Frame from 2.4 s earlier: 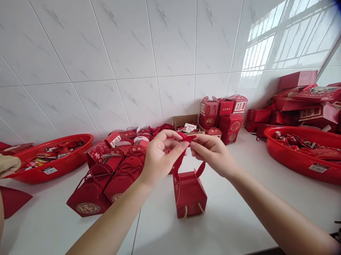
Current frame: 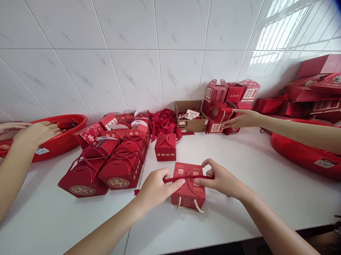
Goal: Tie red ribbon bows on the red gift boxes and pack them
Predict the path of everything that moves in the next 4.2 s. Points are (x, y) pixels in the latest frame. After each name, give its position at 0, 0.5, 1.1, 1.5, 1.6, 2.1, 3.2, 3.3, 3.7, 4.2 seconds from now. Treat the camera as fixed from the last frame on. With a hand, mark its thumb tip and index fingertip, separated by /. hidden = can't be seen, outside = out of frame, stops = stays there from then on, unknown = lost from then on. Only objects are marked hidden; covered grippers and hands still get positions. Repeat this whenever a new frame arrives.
red gift box with gold rope handle: (188, 186) (194, 191) (194, 191) (194, 191) (194, 191) (194, 191) (188, 192) stops
red satin ribbon: (189, 177) (191, 175) (193, 177) (190, 175) (189, 177) (189, 179) (179, 171) (179, 171) (180, 172) (179, 174)
left hand: (183, 179)/(166, 183) (173, 184)/(173, 192) (185, 179)/(196, 184) (171, 171)/(175, 175) (168, 173)/(171, 176) (174, 168)/(169, 178) (174, 177)/(171, 173) (174, 178)/(172, 178) (177, 176)/(178, 178) (169, 179)/(170, 185)
right hand: (194, 179)/(201, 171) (212, 164)/(215, 174) (194, 185)/(198, 184) (207, 182)/(210, 184) (210, 182)/(213, 184) (214, 187)/(220, 193) (187, 174)/(188, 179) stops

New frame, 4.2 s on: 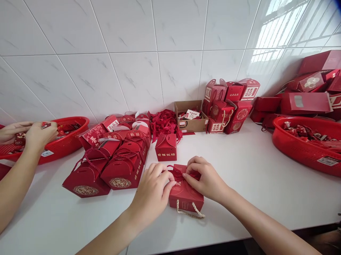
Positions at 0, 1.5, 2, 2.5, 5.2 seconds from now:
red gift box with gold rope handle: (186, 191) (190, 184) (190, 184) (190, 184) hidden
red satin ribbon: (178, 174) (190, 172) (195, 174) (194, 172) hidden
left hand: (169, 179)/(170, 184) (181, 170)/(182, 169) (189, 174)/(190, 176) (186, 170)/(188, 169) (172, 168)/(169, 161)
right hand: (187, 173)/(189, 179) (208, 162)/(199, 160) (205, 165)/(205, 168) (212, 160)/(207, 162) unknown

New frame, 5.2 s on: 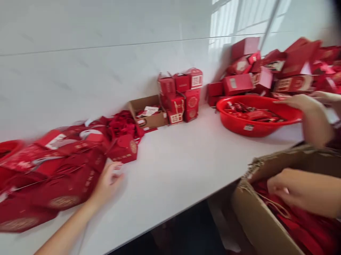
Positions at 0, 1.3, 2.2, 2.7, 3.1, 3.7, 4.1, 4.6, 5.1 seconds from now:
small red gift box with gold lettering: (124, 149) (124, 149) (124, 149) (124, 149) (124, 149) (124, 149) (119, 151) (125, 158) (124, 159)
red satin ribbon: hidden (159, 122) (116, 139) (82, 167) (111, 137) (134, 153) (144, 162) stops
left hand: (125, 173)/(122, 167) (103, 148)/(106, 142) (84, 136)/(68, 150) (89, 132)/(94, 141) (102, 142)/(101, 152) (129, 162)/(128, 169) (118, 148)/(119, 141) (122, 156)/(127, 146) (122, 149)/(129, 148)

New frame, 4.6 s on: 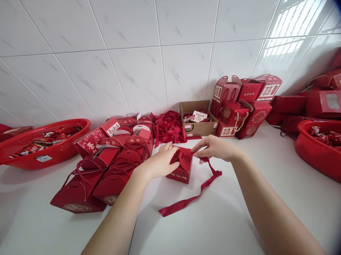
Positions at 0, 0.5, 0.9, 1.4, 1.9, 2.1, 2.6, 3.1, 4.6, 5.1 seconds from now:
small red gift box with gold lettering: (180, 166) (180, 167) (182, 167) (181, 167) (187, 170) (190, 171) (187, 171) stops
red satin ribbon: (208, 183) (208, 183) (208, 183) (190, 174) (195, 185) (198, 187) (177, 157) (188, 165) (187, 160) (189, 169)
left hand: (179, 163)/(181, 151) (181, 156)/(186, 155) (178, 142)/(180, 146) (176, 145)/(174, 150) (175, 151)/(177, 150) (177, 151)/(181, 153) (113, 124)/(105, 106) (168, 167)/(166, 171) (147, 148)/(149, 152) (151, 128)/(151, 129)
right hand: (195, 157)/(191, 157) (193, 156)/(188, 158) (184, 144)/(181, 146) (198, 132)/(197, 137) (179, 148)/(180, 153) (178, 153)/(178, 158) (206, 155)/(205, 146) (211, 170)/(205, 157) (220, 146)/(221, 146) (209, 129)/(208, 134)

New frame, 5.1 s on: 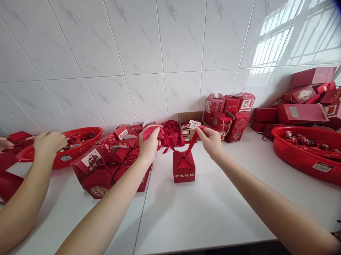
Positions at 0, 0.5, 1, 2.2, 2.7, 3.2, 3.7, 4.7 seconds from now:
small red gift box with gold lettering: (184, 167) (184, 167) (184, 167) (184, 167) (186, 170) (187, 169) (187, 172) (190, 181)
red satin ribbon: (184, 153) (183, 152) (182, 128) (185, 158) (185, 157) (187, 161) (187, 162) (187, 167)
left hand: (160, 127)/(160, 129) (167, 118)/(166, 123) (187, 123)/(181, 128) (168, 155)/(167, 155) (182, 162)/(179, 157) (185, 160)/(174, 165) (174, 170)/(175, 172) (183, 169)/(189, 173)
right hand: (196, 128)/(197, 133) (193, 118)/(188, 122) (181, 127)/(180, 126) (211, 153)/(209, 149) (188, 162)/(179, 154) (189, 160)/(196, 154) (203, 162)/(208, 166) (191, 173)/(194, 173)

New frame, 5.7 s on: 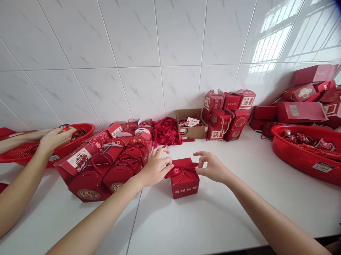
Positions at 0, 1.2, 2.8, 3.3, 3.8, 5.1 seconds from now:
small red gift box with gold lettering: (184, 179) (176, 177) outside outside hidden hidden
red satin ribbon: (182, 169) (171, 162) hidden hidden hidden hidden
red gift box with gold emblem and red cord: (121, 176) (121, 176) (121, 176) (121, 176) (121, 176) (190, 160)
right hand: (198, 170)/(202, 173) (175, 166)/(175, 168) outside outside (219, 159)/(219, 156) unknown

